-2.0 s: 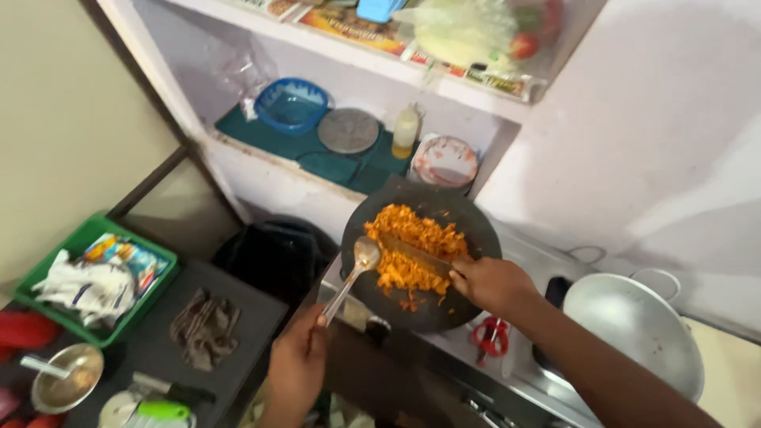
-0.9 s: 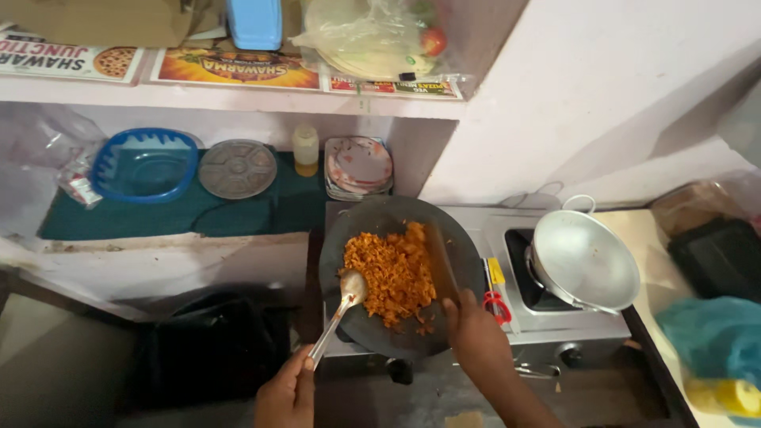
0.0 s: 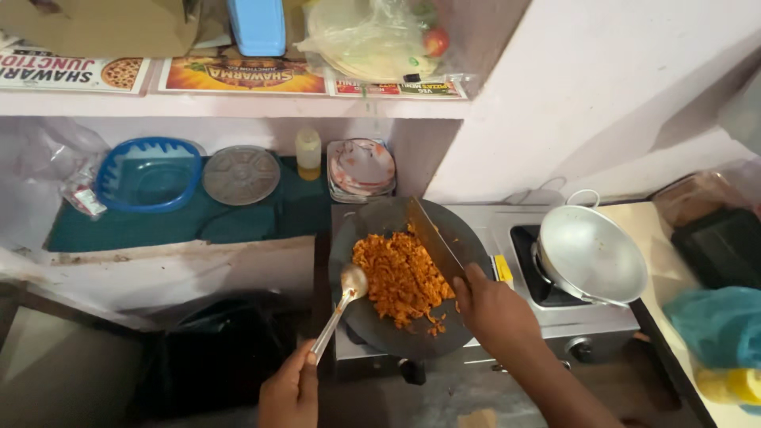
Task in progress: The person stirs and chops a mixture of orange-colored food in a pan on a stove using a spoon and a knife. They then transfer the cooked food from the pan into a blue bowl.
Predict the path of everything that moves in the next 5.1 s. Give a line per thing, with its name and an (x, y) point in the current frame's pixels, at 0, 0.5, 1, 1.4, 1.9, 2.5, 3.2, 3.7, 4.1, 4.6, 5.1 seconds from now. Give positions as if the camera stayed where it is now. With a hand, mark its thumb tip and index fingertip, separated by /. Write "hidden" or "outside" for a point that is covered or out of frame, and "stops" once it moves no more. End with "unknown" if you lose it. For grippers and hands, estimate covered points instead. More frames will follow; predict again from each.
metal spoon: (340, 307) (347, 297) (351, 295) (350, 285) (334, 303) (367, 295) (410, 254) (396, 261) (437, 290) (399, 261) (423, 278)
cleaver with black handle: (436, 243) (465, 219) (441, 250) (416, 263) (436, 257) (452, 243) (472, 263) (460, 278) (449, 249) (458, 267) (441, 277)
orange food mixture: (401, 276) (407, 259) (404, 263) (406, 258) (396, 262) (400, 265) (388, 268) stops
left hand: (315, 353)/(313, 340) (321, 346)/(319, 330) (326, 343)/(324, 328) (328, 335)/(326, 319) (310, 349)/(306, 335) (339, 352)/(340, 333) (377, 308)/(377, 280) (365, 317)/(366, 295) (410, 359)/(420, 320) (376, 331)/(380, 290) (390, 343)/(388, 292)
right hand: (457, 287)/(468, 288) (488, 242)/(493, 240) (468, 276)/(478, 274) (452, 291)/(461, 287) (455, 281)/(465, 275) (479, 263)/(488, 283) (500, 277)/(508, 294) (490, 290)/(490, 302) (488, 290)/(465, 268) (505, 306)/(481, 289) (495, 297)/(477, 286)

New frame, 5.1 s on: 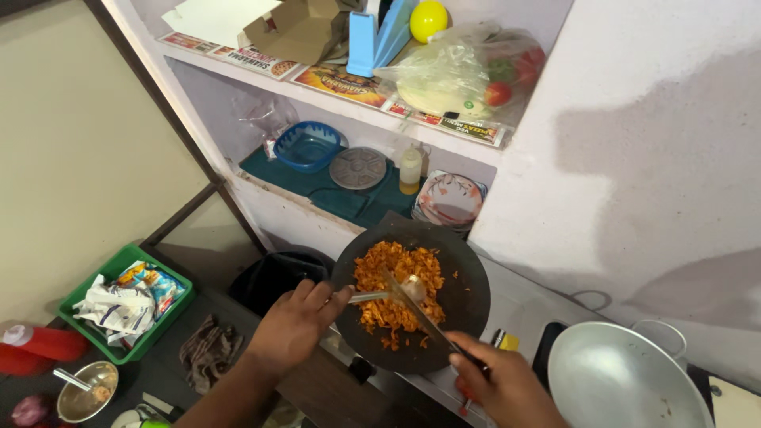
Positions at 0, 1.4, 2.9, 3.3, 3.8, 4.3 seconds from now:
metal spoon: (385, 295) (326, 305) (255, 379) (231, 413) outside outside
cleaver with black handle: (419, 314) (431, 361) (453, 313) (401, 285) (199, 413) outside
left hand: (323, 321)/(347, 285) (277, 345)/(284, 318) (218, 390)/(224, 381) outside outside outside
right hand: (457, 365)/(454, 348) (481, 419)/(465, 384) (462, 351)/(471, 344) (425, 325)/(396, 347) outside/(231, 418) outside/(187, 422)

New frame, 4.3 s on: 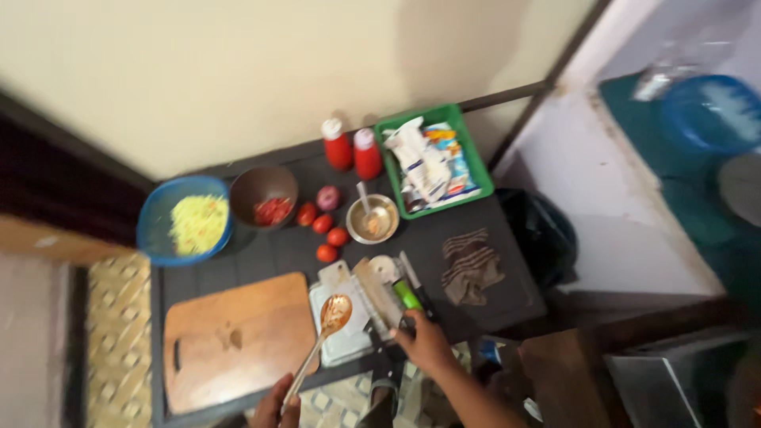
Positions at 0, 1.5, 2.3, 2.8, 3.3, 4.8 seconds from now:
metal spoon: (319, 345) outside outside outside outside outside
orange food mixture: hidden outside (734, 422) outside outside outside
left hand: (299, 390)/(287, 370) (625, 231)/(619, 225) outside outside outside (588, 372)/(568, 364)
right hand: (390, 327)/(406, 309) outside outside outside outside outside

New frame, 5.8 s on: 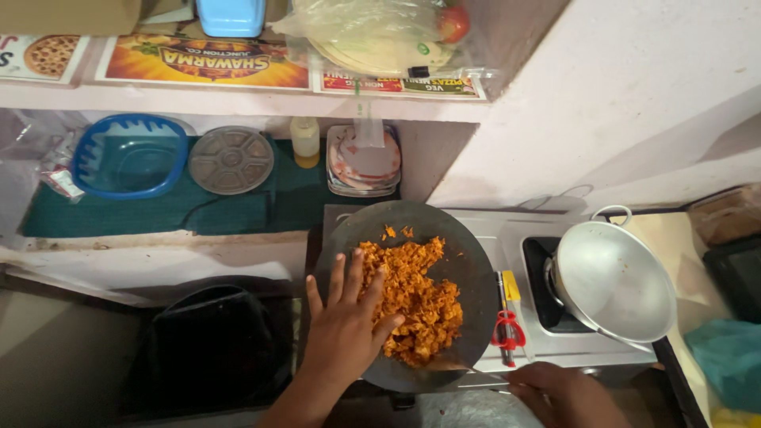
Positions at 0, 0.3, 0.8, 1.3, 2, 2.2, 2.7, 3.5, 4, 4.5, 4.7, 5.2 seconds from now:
metal spoon: (470, 370) (445, 307) (443, 301) (479, 322) (401, 289) (382, 273) (401, 297) (408, 339) (426, 350) (489, 345) (457, 313) (418, 270)
blue plastic bowl: (130, 157) (130, 157) (130, 157) (94, 167) (83, 246) (113, 359) outside outside outside (196, 364) (213, 363) (204, 364)
orange food mixture: (413, 300) (398, 286) (398, 295) (383, 292) (381, 292) (372, 300) (388, 307) (416, 286) (398, 299) (392, 297) (392, 291) (387, 290)
left hand: (401, 318)/(379, 270) (348, 307)/(341, 297) (155, 240)/(153, 238) (132, 185)/(124, 185) (115, 296)/(99, 295) (124, 390)/(113, 382) outside outside outside (164, 389)/(156, 373) (182, 379)/(182, 356) (172, 386)/(166, 366)
right hand: (514, 392)/(511, 377) (478, 324)/(479, 323) (479, 296)/(483, 291) (518, 331)/(526, 326) (445, 317)/(424, 293) (431, 297)/(413, 274) (454, 315)/(451, 301) (443, 345)/(440, 335) (458, 370)/(452, 354) (537, 362)/(528, 346) (505, 332)/(498, 320) (456, 306)/(452, 293)

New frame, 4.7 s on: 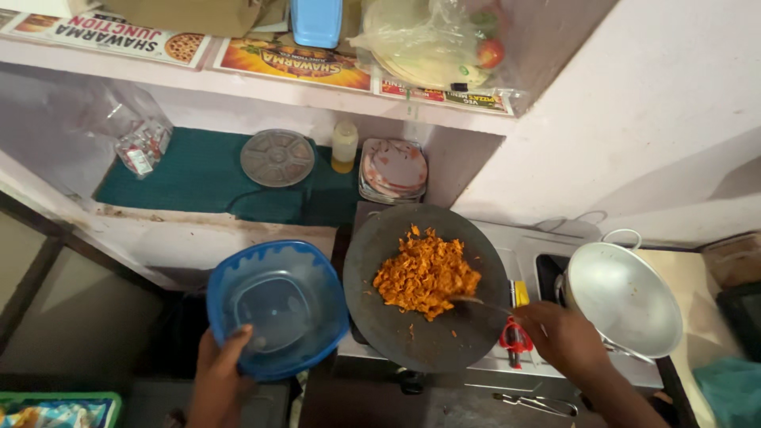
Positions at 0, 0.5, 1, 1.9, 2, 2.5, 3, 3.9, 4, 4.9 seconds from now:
metal spoon: (480, 303) (448, 260) (447, 295) (487, 282) (489, 277) (465, 267) (473, 246) (417, 277) (421, 272) (396, 290)
blue plastic bowl: (277, 309) (267, 312) (269, 312) (275, 312) (274, 314) (297, 297) (294, 269) (297, 272) (294, 277) (301, 281)
orange food mixture: (424, 275) (420, 274) (428, 269) (422, 274) (419, 275) (421, 268) (419, 273) (410, 285) stops
left hand: (247, 324)/(242, 311) (235, 331)/(226, 319) (237, 331)/(229, 320) (237, 316)/(223, 300) (234, 310)/(222, 298) (258, 297)/(252, 290) (258, 259)/(247, 260) (269, 248)/(264, 251) (267, 253)/(258, 254) (283, 249)/(275, 242)
right hand: (523, 322)/(517, 312) (480, 293)/(477, 284) (484, 330)/(484, 319) (501, 299)/(498, 290) (504, 295)/(500, 286) (487, 302)/(478, 281) (491, 276)/(485, 260) (445, 326)/(439, 293) (448, 321)/(445, 295) (402, 335)/(406, 308)

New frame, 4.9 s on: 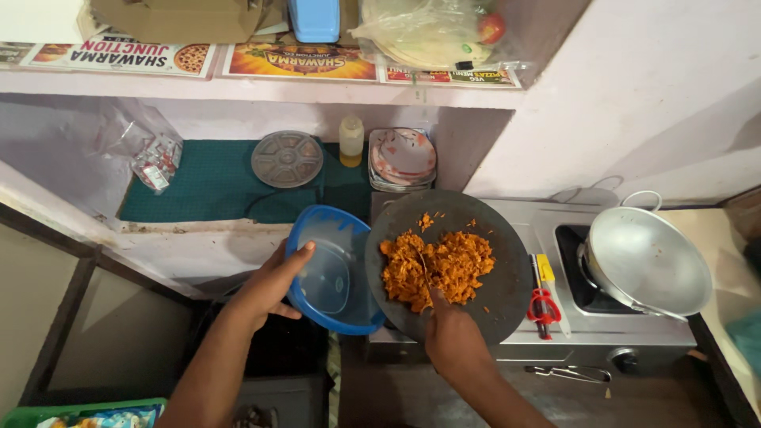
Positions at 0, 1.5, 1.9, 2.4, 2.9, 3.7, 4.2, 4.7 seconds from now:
metal spoon: (424, 273) (421, 266) (482, 302) (441, 281) (386, 275) (421, 260) (463, 266) (435, 265)
orange food mixture: (435, 269) (439, 267) (436, 269) (436, 266) (446, 263) (447, 263) (430, 271) (414, 274)
right hand: (435, 317)/(435, 290) (450, 297)/(445, 273) (496, 354)/(500, 322) (449, 329)/(453, 303) (411, 335)/(408, 294) (442, 306)/(438, 278) (471, 302)/(475, 281) (442, 307)/(449, 282)

